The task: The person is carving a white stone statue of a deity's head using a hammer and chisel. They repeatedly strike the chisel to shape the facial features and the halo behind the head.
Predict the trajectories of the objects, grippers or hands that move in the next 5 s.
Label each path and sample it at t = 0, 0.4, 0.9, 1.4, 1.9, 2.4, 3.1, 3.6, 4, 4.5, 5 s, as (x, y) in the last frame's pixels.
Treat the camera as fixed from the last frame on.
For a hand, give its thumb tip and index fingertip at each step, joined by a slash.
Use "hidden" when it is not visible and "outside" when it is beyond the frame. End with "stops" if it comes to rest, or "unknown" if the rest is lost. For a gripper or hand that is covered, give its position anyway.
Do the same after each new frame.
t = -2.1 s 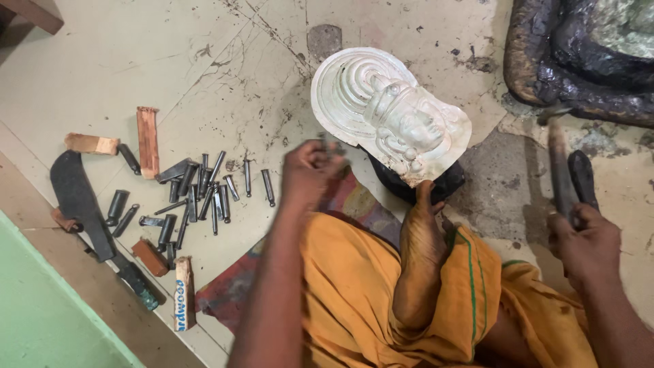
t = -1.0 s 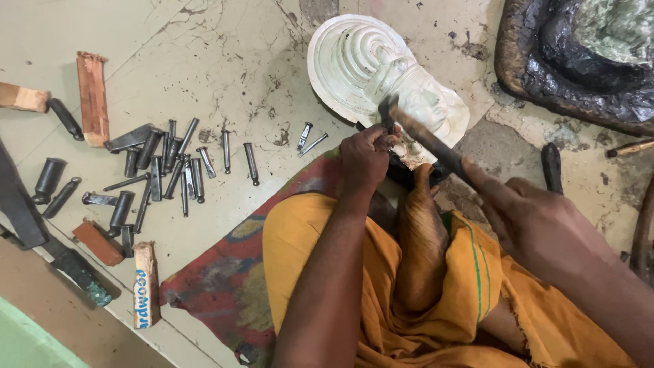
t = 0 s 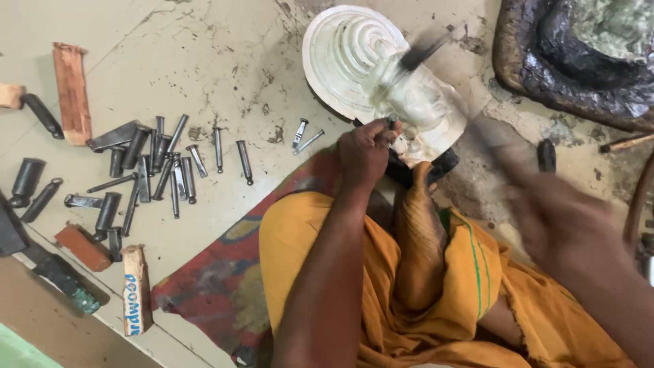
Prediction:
hammer with wooden handle: (486, 138) (454, 145) (535, 101) (449, 146) (539, 102) (600, 105) (461, 145) (516, 163) (571, 141) (458, 155) (478, 157)
right hand: (502, 180)/(503, 135) (526, 194)/(533, 158) (533, 189)/(544, 155) (493, 207)/(481, 168) (554, 186)/(563, 137) (563, 194)/(577, 147) (487, 203)/(489, 171) (514, 219)/(539, 173) (523, 188)/(538, 145) (483, 212)/(476, 184) (492, 210)/(492, 184)

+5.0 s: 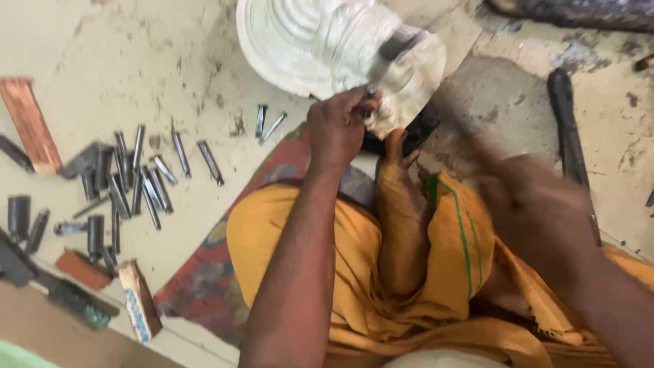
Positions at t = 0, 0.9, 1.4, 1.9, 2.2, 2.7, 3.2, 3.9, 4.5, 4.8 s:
hammer with wooden handle: (455, 118) (444, 135) (445, 144) (437, 148) (453, 147) (474, 115) (420, 122) (413, 122) (511, 111) (436, 13)
slim dark steel chisel: (370, 95) (389, 101) (394, 107) (388, 108) (375, 91) (345, 86) (336, 101) (343, 106) (212, 86) (213, 67)
white deity head with halo: (340, 46) (340, 46) (340, 46) (340, 46) (340, 46) (340, 46) (340, 46) (340, 46) (340, 46) (313, 37)
left hand: (353, 107)/(372, 87) (360, 104)/(380, 94) (361, 112)/(384, 96) (360, 105)/(380, 89) (359, 91)/(368, 83) (355, 96)/(353, 87) (348, 96)/(350, 92) (350, 98)/(354, 96) (242, 87)/(244, 79) (245, 81)/(250, 81)
right hand: (480, 176)/(475, 146) (468, 195)/(474, 160) (464, 205)/(470, 164) (458, 211)/(461, 174) (467, 201)/(480, 164) (489, 179)/(504, 137) (464, 187)/(458, 151) (462, 185)/(452, 146) (479, 150)/(482, 144) (419, 57)/(424, 32)

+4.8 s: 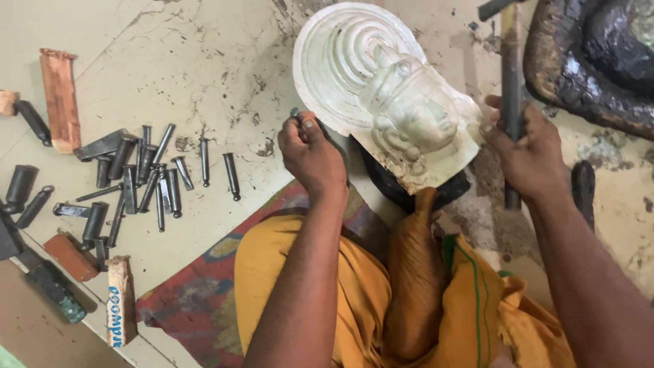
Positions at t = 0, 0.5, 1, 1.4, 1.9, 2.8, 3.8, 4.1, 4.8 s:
hammer with wooden handle: (511, 97) (528, 174) (543, 256) (542, 262) (534, 225) (518, 215) (490, 236) (518, 242) (465, 223)
slim dark steel chisel: (297, 117) (300, 113) (247, 178) (273, 207) stops
shiny flat steel chisel: (309, 160) (309, 160) (309, 160) (348, 163) (410, 166) (425, 181) (424, 173) (430, 176) (419, 189)
white deity head with halo: (386, 94) (401, 90) (418, 114) stops
left hand: (308, 121)/(313, 120) (315, 113)/(315, 108) (275, 176)/(273, 165) (317, 126)/(311, 130) (405, 165)/(404, 151) (409, 172)/(423, 142) (406, 172)/(421, 137) stops
right hand: (484, 133)/(493, 110) (493, 199)/(507, 195) (525, 285)/(525, 278) (521, 288)/(524, 283) (523, 272)/(532, 251) (518, 255)/(543, 226) (498, 259)/(514, 237) (504, 262)/(535, 247) (484, 260)/(494, 230)

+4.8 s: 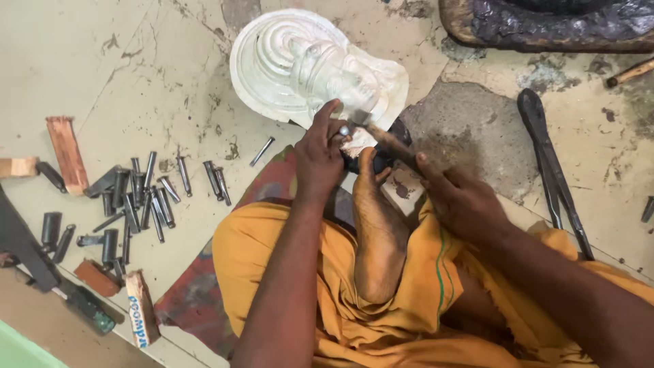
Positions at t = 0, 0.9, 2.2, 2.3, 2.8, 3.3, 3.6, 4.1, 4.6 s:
hammer with wooden handle: (406, 155) (443, 144) (418, 157) (464, 139) (433, 145) (488, 156) (497, 164) (468, 160) (442, 152)
shiny flat steel chisel: (344, 132) (347, 122) (353, 132) (332, 106) (354, 126) (357, 122) (362, 121) (357, 137) (349, 132)
left hand: (338, 123)/(338, 90) (336, 124)/(342, 95) (342, 119)/(351, 86) (335, 118)/(347, 97) (353, 128)/(365, 109) (343, 129)/(356, 99) (345, 134)/(359, 106) (347, 132)/(360, 103) (335, 138)/(350, 104)
right hand: (435, 186)/(431, 153) (442, 176)/(450, 141) (439, 192)/(445, 157) (457, 191)/(480, 151) (451, 187)/(463, 148) (447, 192)/(453, 157) (459, 190)/(468, 159) (428, 212)/(428, 180) (451, 192)/(462, 155)

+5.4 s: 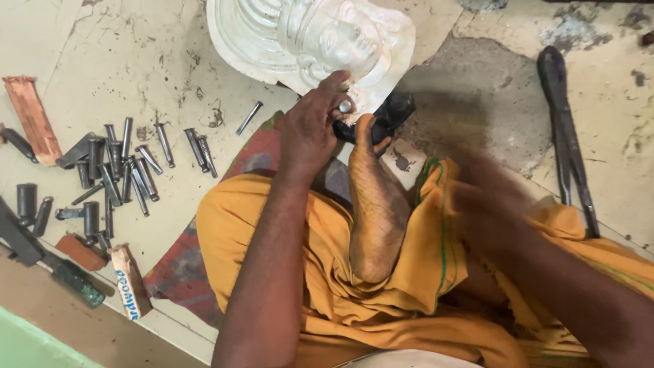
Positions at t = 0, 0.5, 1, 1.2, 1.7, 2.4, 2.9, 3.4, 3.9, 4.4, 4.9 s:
hammer with wooden handle: (460, 143) (408, 147) (468, 101) (389, 133) (448, 113) (574, 71) (414, 110) (399, 134) (460, 105) (470, 103) (417, 142)
shiny flat steel chisel: (344, 106) (343, 104) (335, 96) (337, 102) (341, 91) (341, 103) (343, 104) (341, 112) (345, 99) (351, 100) (356, 115)
left hand: (329, 110)/(342, 73) (330, 108)/(338, 70) (332, 102)/(332, 58) (333, 104)/(334, 57) (334, 103)/(331, 57) (332, 105)/(328, 58) (336, 98)/(329, 59) (336, 102)/(325, 72) (336, 103)/(326, 66) (342, 102)/(339, 62) (341, 106)/(353, 60)
right hand: (441, 185)/(441, 156) (439, 181)/(439, 135) (466, 152)/(472, 84) (432, 169)/(418, 114) (455, 176)/(459, 129) (504, 127)/(497, 92) (488, 139)/(478, 127) (432, 172)/(421, 133) (446, 160)/(425, 114) (480, 150)/(478, 108) (454, 184)/(448, 145)

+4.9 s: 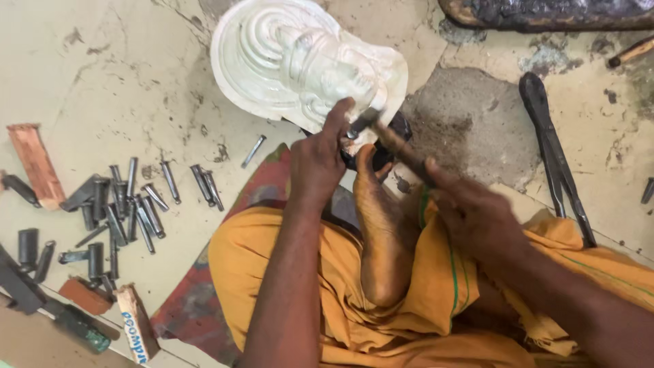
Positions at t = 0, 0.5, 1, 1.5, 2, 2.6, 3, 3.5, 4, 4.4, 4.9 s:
hammer with wooden handle: (409, 158) (414, 163) (528, 125) (458, 108) (338, 139) (350, 137) (464, 65) (409, 89) (469, 121) (502, 109) outside
shiny flat steel chisel: (350, 134) (330, 131) (268, 122) (300, 118) (302, 118) (298, 119) (241, 140) (256, 127) (283, 116) (251, 137) (274, 117)
white deity head with halo: (309, 67) (309, 67) (309, 67) (309, 67) (309, 67) (309, 67) (309, 67) (296, 73) (279, 68) (279, 68) (296, 61)
left hand: (336, 125)/(348, 83) (316, 114)/(324, 98) (283, 124)/(272, 105) (303, 123)/(296, 102) (310, 125)/(295, 102) (297, 125)/(285, 97) (241, 135)/(238, 126) (259, 129)/(256, 117) (296, 119)/(285, 106) (258, 132)/(250, 122) (274, 114)/(258, 106)
right hand: (444, 197)/(438, 161) (442, 193)/(440, 161) (458, 141)/(460, 141) (464, 174)/(478, 116) (406, 165)/(399, 120) (393, 192)/(377, 145) (443, 130)/(447, 108) (394, 134)/(397, 124) (469, 173)/(474, 150) (467, 142)/(471, 127) (386, 33)/(386, 13)

